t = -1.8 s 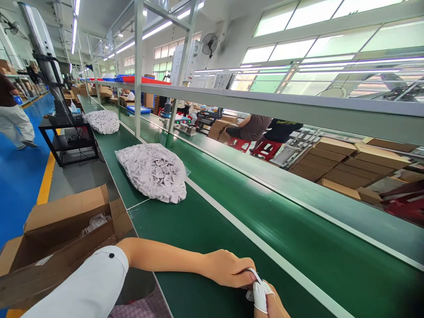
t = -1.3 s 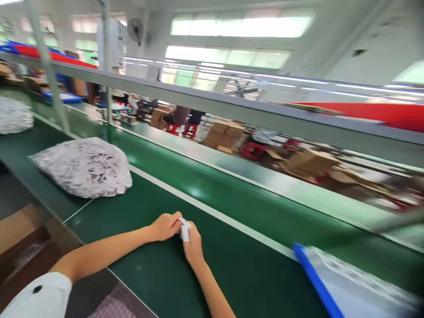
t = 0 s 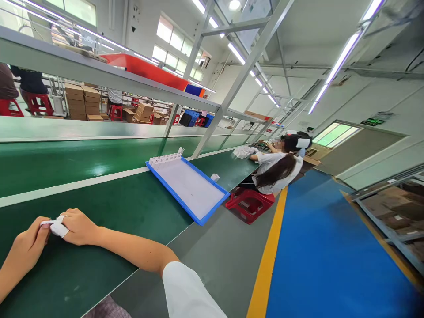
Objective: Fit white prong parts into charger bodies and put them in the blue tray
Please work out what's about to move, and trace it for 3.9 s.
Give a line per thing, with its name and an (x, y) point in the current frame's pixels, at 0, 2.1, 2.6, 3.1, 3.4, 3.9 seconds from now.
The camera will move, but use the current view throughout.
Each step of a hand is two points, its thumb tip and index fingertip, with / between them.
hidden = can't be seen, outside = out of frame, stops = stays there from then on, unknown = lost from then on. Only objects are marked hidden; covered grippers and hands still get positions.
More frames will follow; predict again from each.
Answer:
white charger body: (53, 224) (57, 234) (55, 234) (83, 197) (106, 178) hidden
white charger body: hidden hidden hidden (151, 155) (151, 155) (142, 153)
right hand: (52, 229)/(59, 230) (59, 235)/(57, 240) (57, 235)/(57, 241) (79, 201)/(77, 195) (101, 172)/(101, 175) (141, 140)/(144, 142)

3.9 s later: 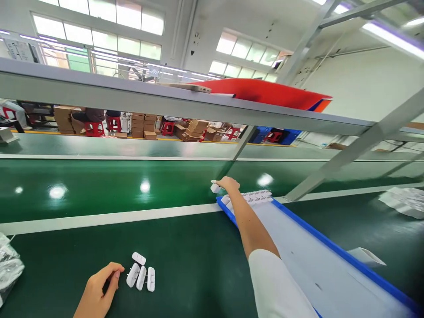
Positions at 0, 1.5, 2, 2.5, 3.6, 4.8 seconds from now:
white charger body: (215, 188) (125, 307) (121, 305) (109, 307) (126, 313) outside
left hand: (118, 271)/(122, 272) outside/(128, 301) outside/(130, 294) outside/(123, 283) outside/(131, 289) outside

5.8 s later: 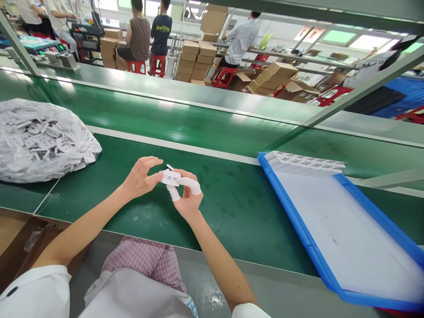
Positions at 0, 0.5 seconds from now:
left hand: (158, 173)/(162, 177) (170, 189)/(163, 176)
right hand: (170, 185)/(176, 182) (175, 175)/(170, 168)

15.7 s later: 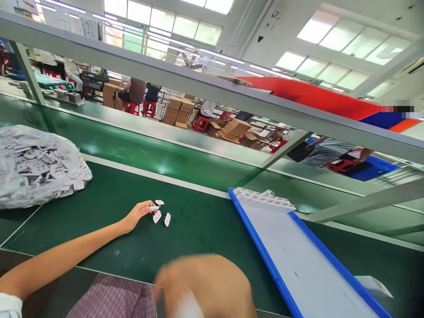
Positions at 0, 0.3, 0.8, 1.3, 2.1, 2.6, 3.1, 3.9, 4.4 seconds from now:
white charger body: (154, 208) (155, 212) (157, 212) (161, 213) (158, 214) (175, 200) hidden hidden hidden
white charger body: (268, 193) (268, 193) (268, 193) (268, 193) (268, 193) (268, 193) (226, 172) (177, 213) (181, 214)
left hand: (151, 205)/(156, 213) (153, 206)/(160, 215) (156, 210)/(158, 214) (154, 204)/(156, 215) (153, 201)/(150, 212) (155, 201)/(154, 211) (154, 201)/(153, 213) (152, 196)/(155, 203) (150, 198)/(156, 201)
right hand: (155, 248)/(151, 237) (155, 210)/(149, 205) (155, 212)/(155, 208) (156, 210)/(157, 204) (153, 212)/(153, 204) (172, 198)/(169, 193) (221, 172)/(226, 174) (154, 213)/(156, 206) (151, 204)/(153, 199)

